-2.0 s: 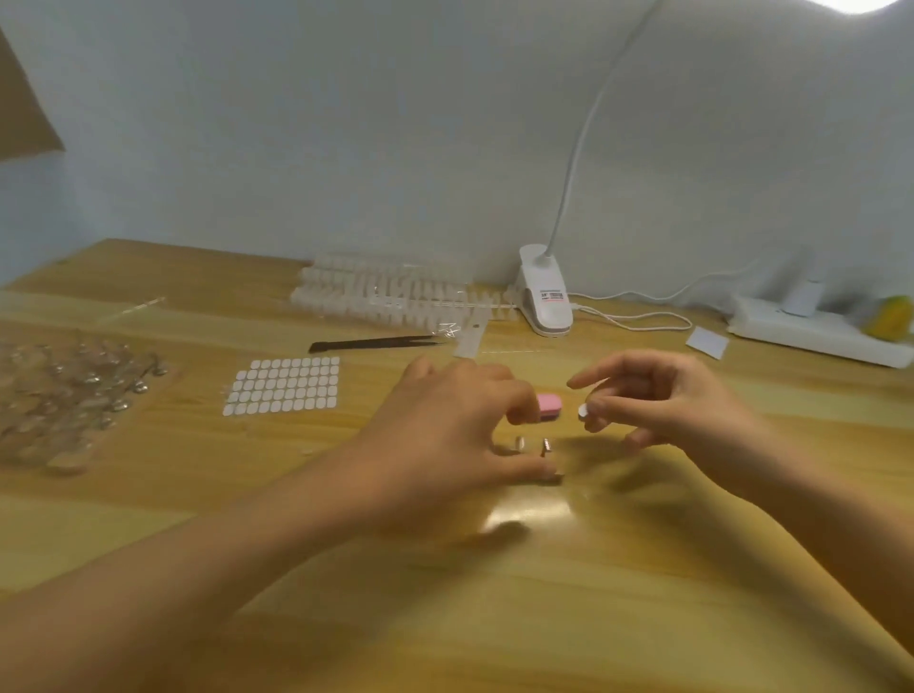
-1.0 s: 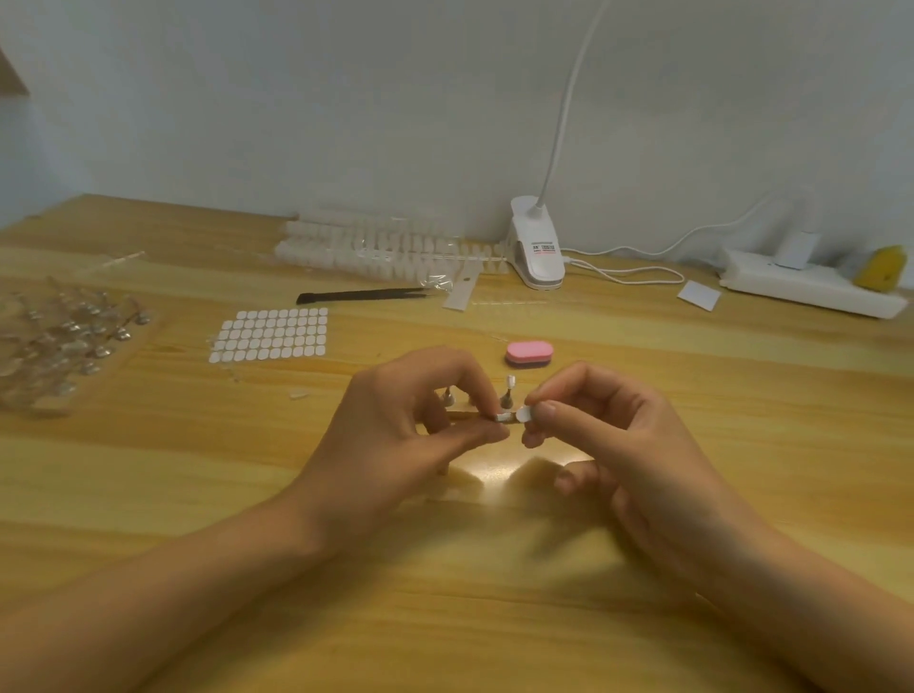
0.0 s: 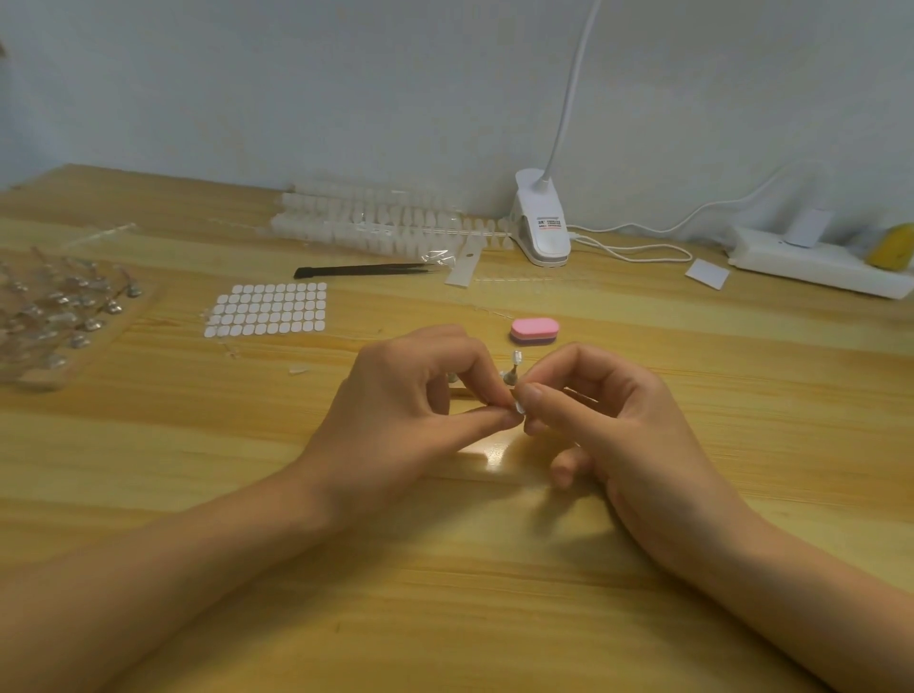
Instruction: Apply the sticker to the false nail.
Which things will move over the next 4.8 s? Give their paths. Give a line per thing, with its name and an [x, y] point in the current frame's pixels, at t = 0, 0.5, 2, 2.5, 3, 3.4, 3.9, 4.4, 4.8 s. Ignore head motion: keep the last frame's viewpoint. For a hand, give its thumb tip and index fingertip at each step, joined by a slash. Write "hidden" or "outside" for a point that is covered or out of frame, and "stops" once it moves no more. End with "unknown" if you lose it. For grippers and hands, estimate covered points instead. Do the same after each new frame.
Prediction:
small metal nail stand: [514, 410] [517, 390] [519, 403] [523, 400] [520, 419] [518, 421] [516, 417] [515, 414] [528, 406]
small white adhesive sticker: [520, 407] [518, 383] [526, 391] [532, 389] [526, 414] [522, 414] [521, 411] [523, 408] [536, 399]
left hand: [520, 422]/[507, 414] [529, 401]/[513, 402] [538, 424]/[526, 413] [527, 418]/[526, 411] [518, 431]/[518, 435] [518, 430]/[512, 436] [515, 429]/[511, 433] [518, 422]/[514, 426] [526, 414]/[526, 416]
right hand: [507, 399]/[524, 402] [517, 384]/[528, 385] [531, 397]/[529, 395] [535, 400]/[546, 404] [527, 424]/[538, 427] [523, 426]/[529, 432] [521, 423]/[528, 429] [525, 414]/[527, 425] [540, 400]/[546, 415]

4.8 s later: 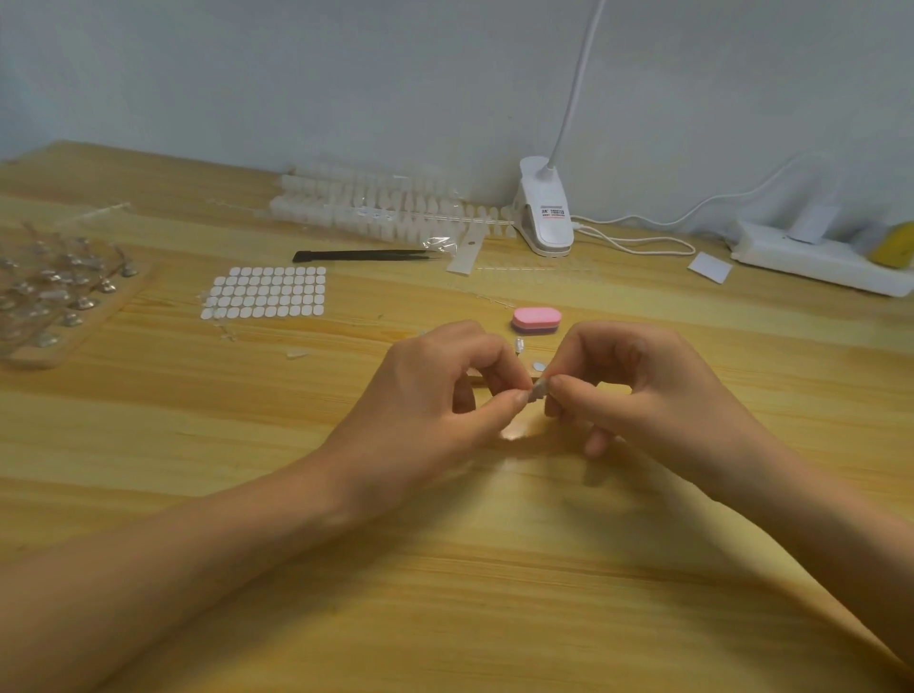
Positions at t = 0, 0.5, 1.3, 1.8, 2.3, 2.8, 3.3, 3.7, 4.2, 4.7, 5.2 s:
small metal nail stand: [530, 394] [537, 382] [530, 380] [530, 379] [530, 378] [501, 401] [505, 401] [509, 398] [528, 402] [529, 390] [511, 396]
small white adhesive sticker: [538, 387] [549, 374] [537, 373] [531, 377] [541, 371] [526, 396] [528, 400] [534, 398] [552, 405] [557, 388] [537, 392]
left hand: [527, 402]/[528, 404] [532, 392]/[532, 388] [529, 389]/[527, 387] [529, 392]/[517, 391] [529, 390]/[523, 384] [511, 391]/[498, 403] [510, 394]/[497, 406] [517, 392]/[500, 404] [532, 387]/[513, 407] [543, 388]/[526, 398] [525, 382]/[505, 398]
right hand: [541, 389]/[548, 403] [553, 377]/[546, 383] [544, 382]/[548, 382] [523, 383]/[532, 383] [549, 388]/[544, 386] [524, 403]/[526, 415] [529, 400]/[526, 414] [540, 402]/[542, 419] [549, 372]/[566, 413] [565, 352]/[559, 399] [541, 392]/[543, 413]

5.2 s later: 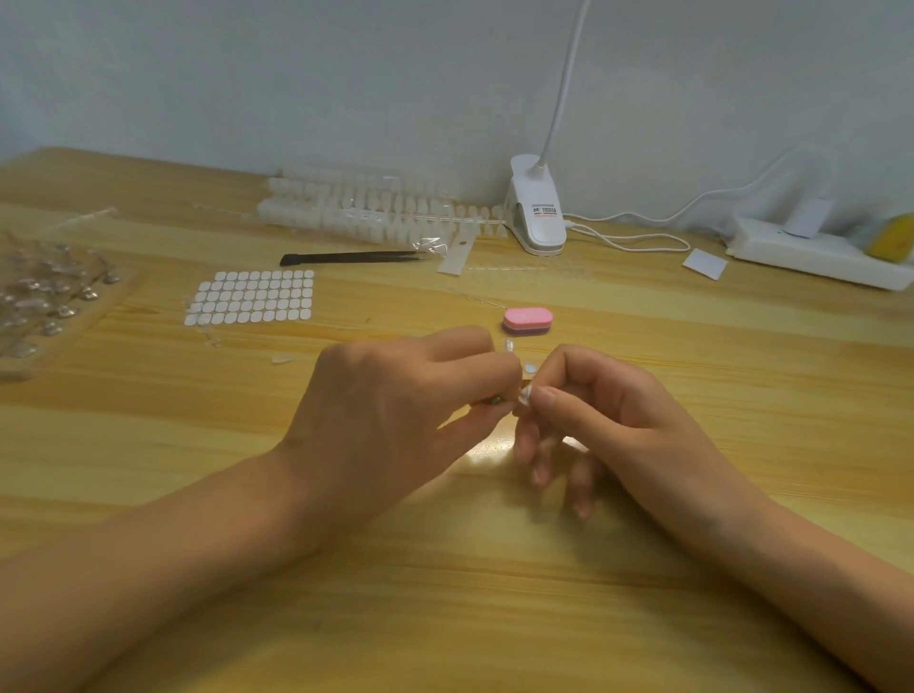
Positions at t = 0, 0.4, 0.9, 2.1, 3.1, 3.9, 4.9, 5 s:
small metal nail stand: [501, 399] [511, 405] [497, 400] [524, 438] [473, 425] stops
small white adhesive sticker: [526, 396] [526, 402] [524, 399] hidden hidden hidden [528, 291] [528, 291]
small white adhesive sticker: hidden hidden hidden hidden hidden [316, 273] [541, 391] [549, 401]
left hand: [513, 385]/[494, 401] [509, 384]/[486, 406] [509, 397]/[491, 406] [525, 444]/[524, 437] [279, 329]/[287, 285] [285, 321]/[293, 269] [399, 398]/[417, 373] [449, 427]/[461, 389]
right hand: [530, 395]/[532, 417] [530, 394]/[530, 421] [529, 396]/[529, 421] [532, 281]/[553, 287] [313, 267]/[306, 262] [314, 264]/[311, 259] [545, 390]/[552, 397] [551, 405]/[555, 410]

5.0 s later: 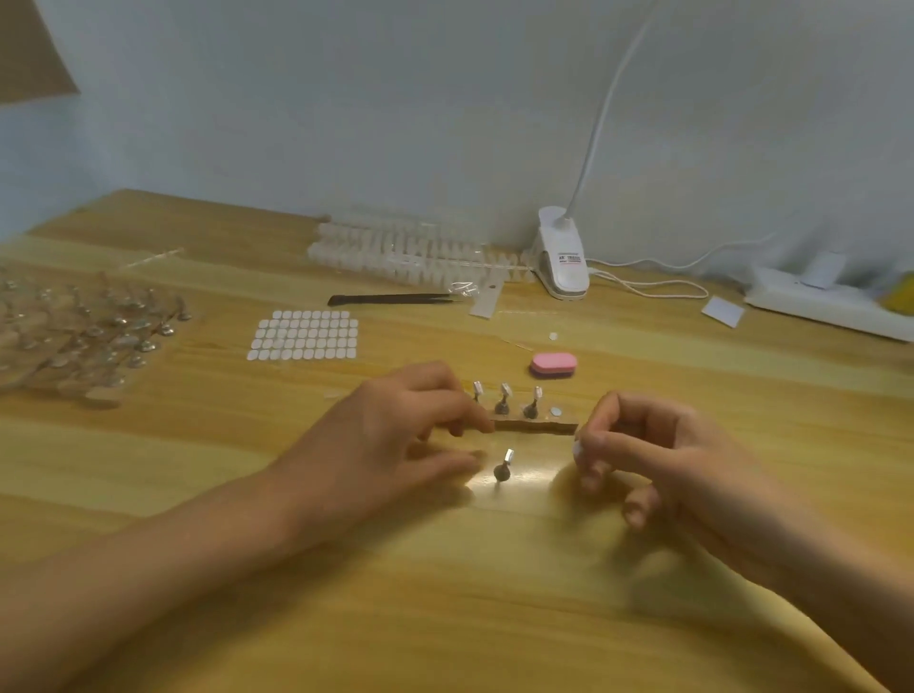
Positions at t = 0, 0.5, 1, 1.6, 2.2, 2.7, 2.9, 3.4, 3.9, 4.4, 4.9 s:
small metal nail stand: [504, 467] [525, 453] [523, 466] [534, 462] [538, 449] [535, 446] [545, 436] [539, 448] [534, 458] stops
small white adhesive sticker: [577, 449] [569, 468] [542, 481] [551, 476] [551, 459] [545, 456] [556, 449] [549, 458] [544, 467] stops
left hand: [484, 466]/[495, 431] [547, 476]/[530, 458] [533, 485]/[519, 474] [547, 477]/[531, 466] [548, 469]/[540, 449] [539, 458]/[513, 425] [551, 450]/[539, 429] [537, 447]/[520, 464] [533, 469]/[519, 481] stops
right hand: [579, 453]/[582, 456] [554, 460]/[551, 466] [538, 463]/[533, 471] [547, 459]/[561, 464] [541, 456]/[549, 452] [536, 447]/[543, 449] [553, 435]/[551, 441] [555, 445]/[542, 445] [536, 464]/[541, 471] stops

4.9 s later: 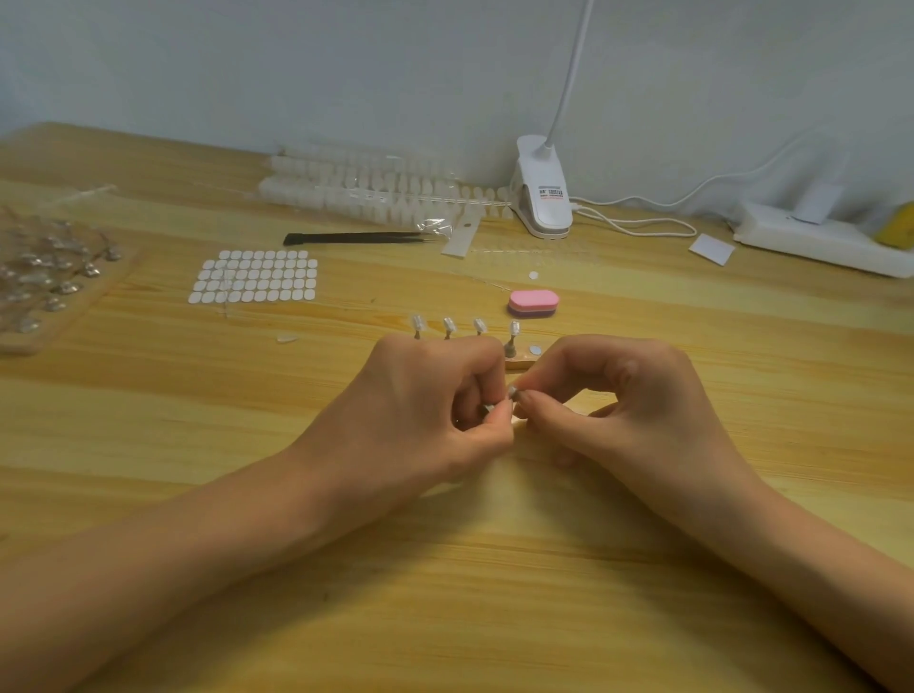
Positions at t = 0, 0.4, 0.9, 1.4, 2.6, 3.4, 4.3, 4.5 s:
small metal nail stand: [508, 399] [517, 385] [524, 394] [506, 329] [522, 370] [521, 376] [509, 367] [503, 353]
small white adhesive sticker: [513, 393] [526, 383] [533, 389] [571, 236] [552, 255] stops
clear false nail: hidden hidden hidden hidden hidden hidden [561, 369] [512, 348]
left hand: [506, 412]/[491, 422] [518, 394]/[500, 409] [516, 395]/[506, 405] [505, 333]/[520, 309] [518, 381]/[534, 388] [515, 388]/[529, 398] [511, 379]/[507, 378] [509, 372]/[504, 371]
right hand: [516, 405]/[515, 412] [527, 386]/[536, 403] [534, 388]/[552, 406] [570, 234]/[583, 250] [614, 393]/[596, 376] [616, 356]/[629, 376] [564, 375]/[564, 371] [513, 353]/[522, 360]

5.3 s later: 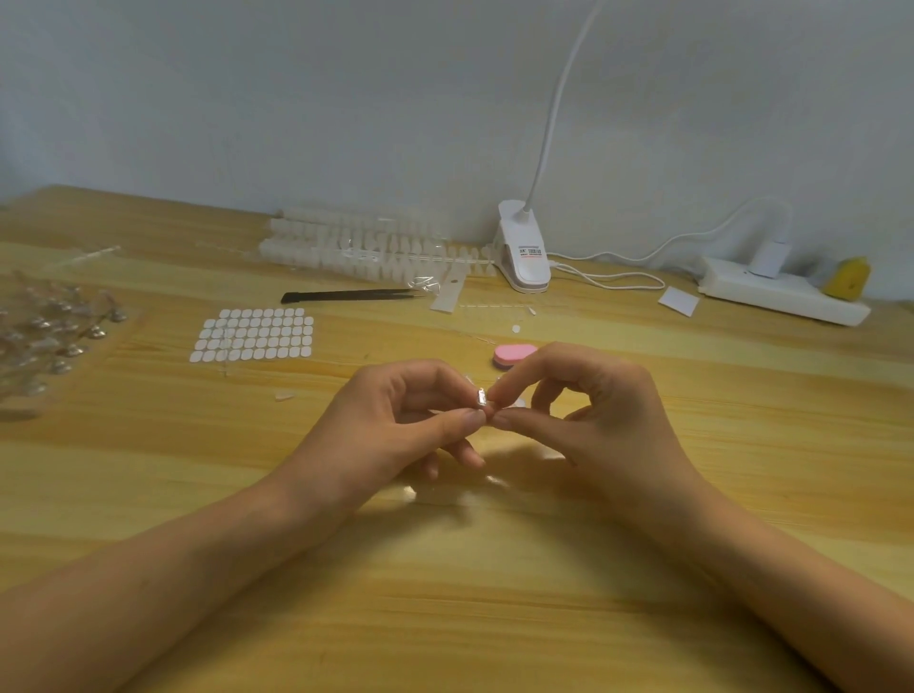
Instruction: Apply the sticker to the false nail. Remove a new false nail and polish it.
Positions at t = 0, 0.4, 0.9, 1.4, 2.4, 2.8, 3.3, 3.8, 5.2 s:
wooden nail holder strip: hidden hidden hidden hidden [471, 411] [639, 434] outside outside hidden
small metal nail stand: [481, 400] [481, 406] [485, 412] [479, 423] [527, 394] [709, 432] hidden hidden hidden
clear false nail: [486, 406] [482, 405] [486, 410] [481, 422] [532, 384] [714, 422] hidden hidden hidden
left hand: [487, 421]/[486, 417] [490, 421]/[490, 421] [490, 429]/[486, 425] [484, 439]/[485, 445] [430, 421]/[418, 391] [522, 460]/[525, 435] [784, 425]/[795, 406] [775, 415]/[801, 405] [456, 466]/[468, 458]
right hand: [488, 422]/[494, 407] [505, 412]/[509, 396] [491, 420]/[488, 395] [481, 430]/[486, 413] [520, 418]/[519, 376] [688, 453]/[693, 432] outside outside [469, 422]/[454, 409]

